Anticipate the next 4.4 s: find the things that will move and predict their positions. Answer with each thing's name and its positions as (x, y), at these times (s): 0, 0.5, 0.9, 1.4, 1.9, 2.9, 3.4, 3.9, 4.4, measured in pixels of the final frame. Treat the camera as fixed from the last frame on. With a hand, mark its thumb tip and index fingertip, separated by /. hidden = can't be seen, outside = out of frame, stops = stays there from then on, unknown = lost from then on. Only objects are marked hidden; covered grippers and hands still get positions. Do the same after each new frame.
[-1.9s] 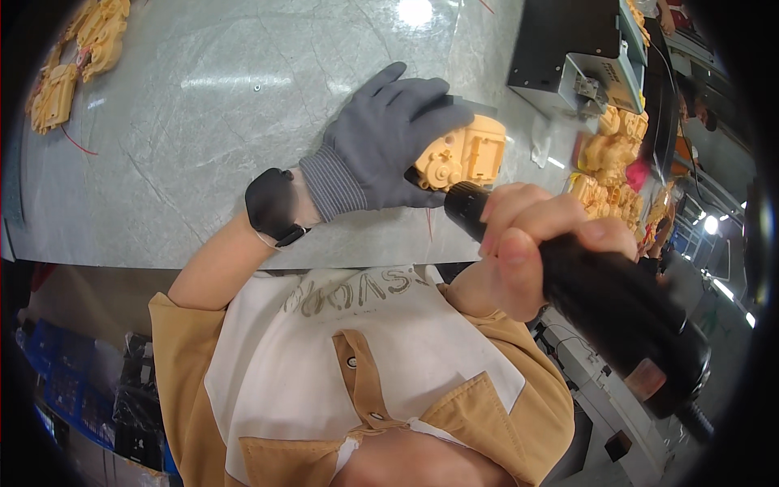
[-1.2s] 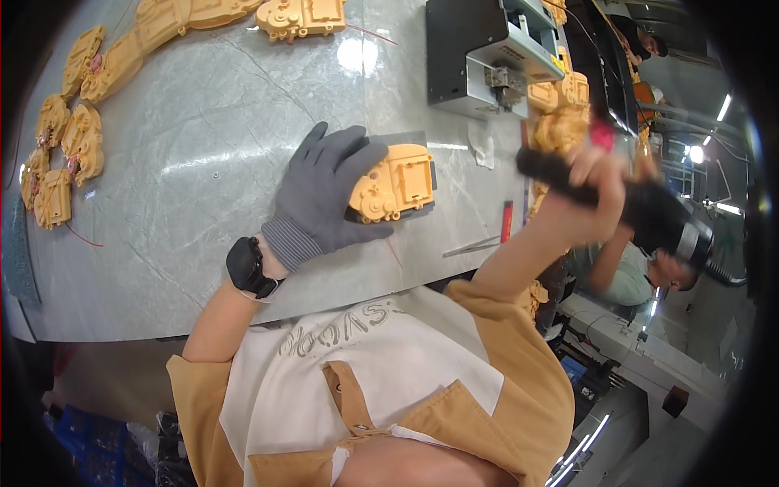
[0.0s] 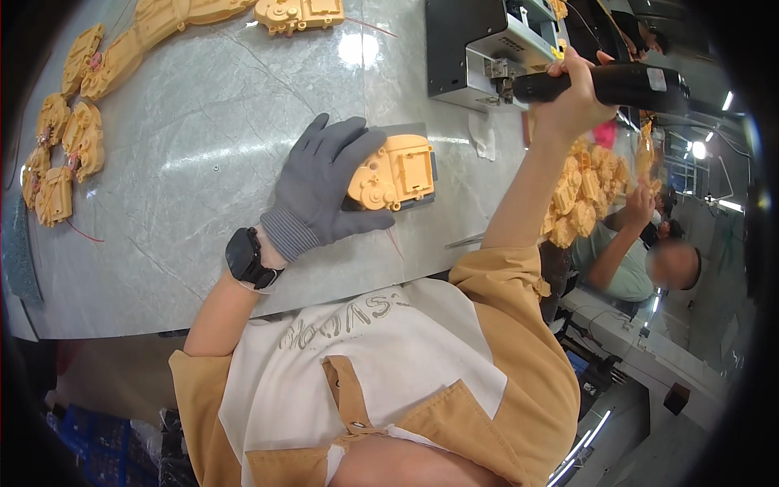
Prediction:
black electric screwdriver: (602, 85) (554, 176) (527, 133) (502, 134) (497, 131) (561, 210) (535, 177) (531, 208) (536, 214)
orange plastic gearbox housing: (391, 172) (386, 172) (388, 172) (389, 176) (388, 177) (389, 221) (171, 345) hidden hidden
orange plastic gearbox housing: (83, 139) (83, 139) (83, 139) (83, 139) (83, 139) (83, 139) (83, 139) (91, 124) (420, 186)
left hand: (386, 217)/(375, 135) (386, 213)/(372, 128) (381, 212)/(371, 126) (388, 214)/(374, 127) (387, 215)/(376, 127) (331, 239)/(349, 198) (157, 387)/(162, 363) (99, 142)/(79, 99) (401, 213)/(407, 156)
right hand: (565, 48)/(594, 51) (499, 155)/(555, 92) (442, 111)/(495, 46) (449, 111)/(484, 43) (439, 106)/(499, 51) (541, 184)/(571, 165) (540, 172)/(541, 141) (513, 181)/(543, 170) (509, 185)/(545, 179)

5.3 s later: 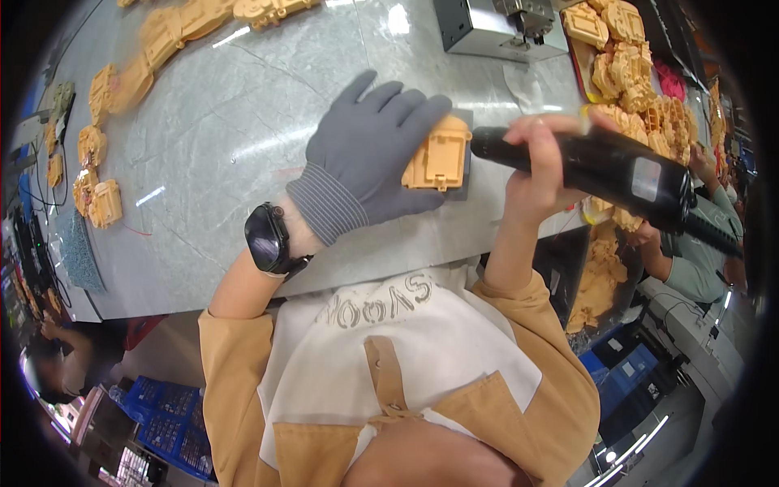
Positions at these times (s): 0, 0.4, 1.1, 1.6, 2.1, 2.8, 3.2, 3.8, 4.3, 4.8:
black electric screwdriver: (587, 164) (589, 155) (604, 156) (606, 148) (714, 131) (674, 93) (637, 253) (626, 252) (622, 235) (623, 211)
orange plastic gearbox housing: (428, 152) (420, 153) (438, 156) (453, 150) (440, 154) (436, 154) (445, 150) stops
left hand: (434, 193)/(449, 95) (390, 192)/(391, 110) (423, 203)/(445, 135) (450, 191)/(477, 118) (415, 211)/(397, 124) (399, 231)/(373, 217) (431, 184)/(435, 106) (428, 188)/(421, 111) stops
right hand: (538, 126)/(595, 105) (540, 117)/(598, 98) (537, 115)/(595, 96) (540, 108)/(592, 91) unknown

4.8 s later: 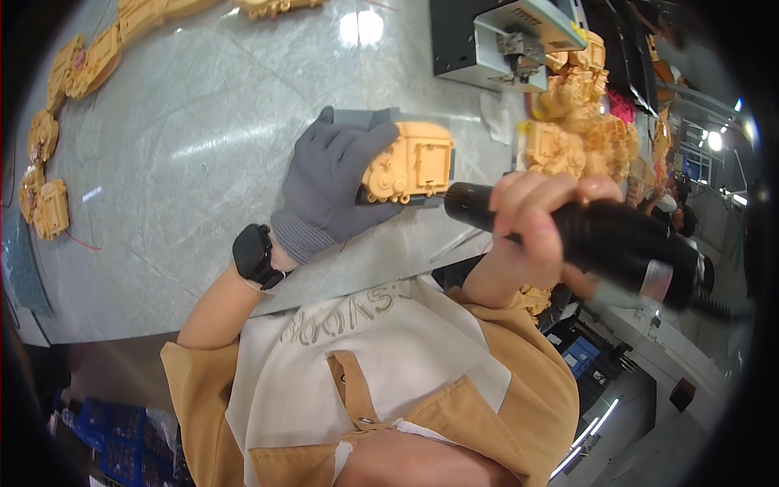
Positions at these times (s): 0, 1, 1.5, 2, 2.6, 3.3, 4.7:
black electric screwdriver: (584, 234) (642, 127) (640, 133) (629, 111) (633, 145) (573, 227) (549, 248)
left hand: (391, 198)/(395, 126) (390, 206)/(397, 131) (388, 207)/(394, 130) (378, 201)/(388, 130) (378, 202)/(390, 130) (384, 204)/(392, 172) (392, 199)/(394, 129)
right hand: (543, 211)/(611, 178) (623, 79)/(655, 91) (624, 86)/(651, 96) (605, 68)/(635, 79) (617, 99)/(643, 110) (580, 221)/(635, 153) (525, 234)/(603, 174)

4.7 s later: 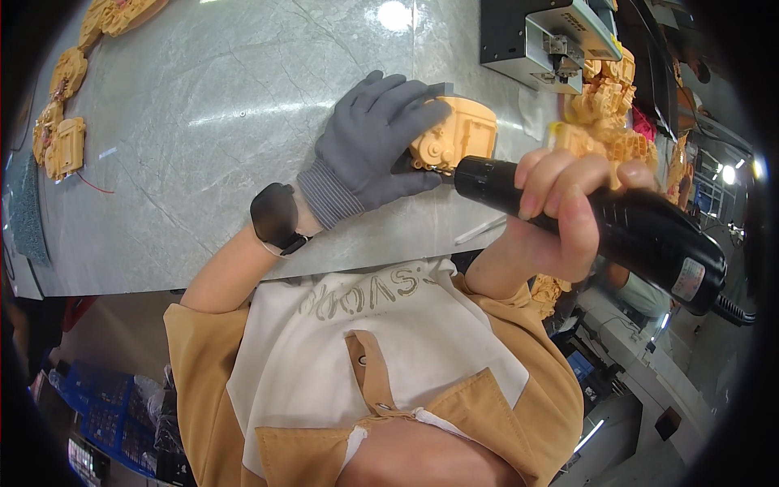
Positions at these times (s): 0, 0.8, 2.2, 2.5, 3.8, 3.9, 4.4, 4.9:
black electric screwdriver: (599, 219) (578, 218) (654, 171) (675, 117) (618, 94) (622, 96) (610, 98) (618, 223)
left hand: (431, 174)/(445, 103) (431, 179)/(443, 104) (437, 175)/(442, 98) (437, 175)/(441, 97) (429, 171)/(440, 97) (429, 169)/(442, 97) (428, 171)/(443, 97) (459, 110)/(438, 61)
right hand: (579, 203)/(645, 158) (492, 188)/(582, 155) (644, 124)/(676, 110) (660, 76)/(688, 89) (556, 59)/(604, 24) (548, 54)/(600, 20) (534, 58)/(585, 37) (600, 186)/(635, 179)

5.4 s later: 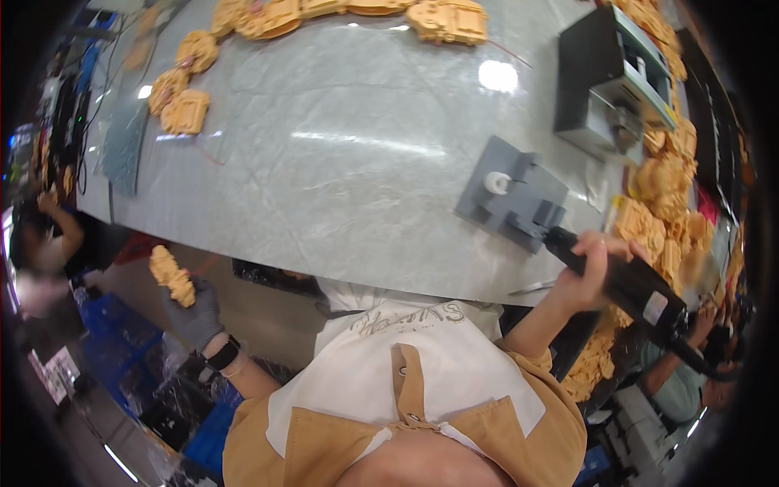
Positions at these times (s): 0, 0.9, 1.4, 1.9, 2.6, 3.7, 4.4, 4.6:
black electric screwdriver: (618, 280) (622, 286) (624, 285) (625, 280) (625, 274) (665, 263) (632, 254) (634, 244)
orange plastic gearbox housing: (185, 112) (215, 105) (554, 216) (548, 213) (560, 202) (499, 176) stops
left hand: (166, 285)/(170, 268) (256, 138)/(242, 87) (519, 236)/(574, 179) (520, 225)/(564, 173) (536, 256)/(605, 203) (479, 211)/(499, 161) stops
right hand: (598, 243)/(634, 238) (597, 247)/(634, 245) (595, 245)/(629, 243) (596, 238)/(631, 235) (602, 236)/(635, 234) (656, 229)/(696, 211) (578, 211)/(632, 189) (577, 209)/(630, 186)

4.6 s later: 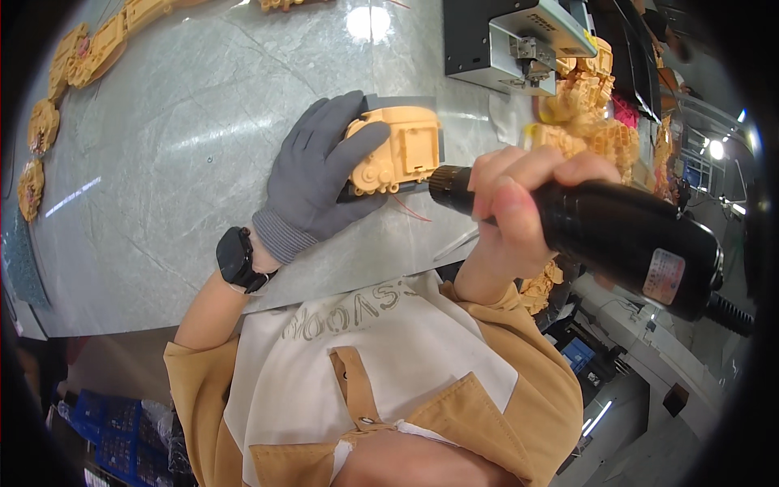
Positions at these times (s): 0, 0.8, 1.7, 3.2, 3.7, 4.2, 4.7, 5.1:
black electric screwdriver: (584, 226) (607, 248) (541, 261) (540, 249) (543, 250) (527, 252) (629, 215) (648, 106)
left hand: (374, 191)/(385, 125) (377, 191)/(389, 122) (393, 197)/(393, 118) (390, 188)/(391, 121) (388, 186)/(392, 122) (384, 190)/(390, 120) (380, 193)/(385, 126) (378, 188)/(383, 117)
right hand: (503, 188)/(573, 152) (580, 223)/(659, 187) (503, 252)/(607, 208) (504, 237)/(597, 185) (503, 235)/(601, 182) (452, 223)/(533, 164) (637, 197)/(671, 170) (621, 62)/(651, 68)

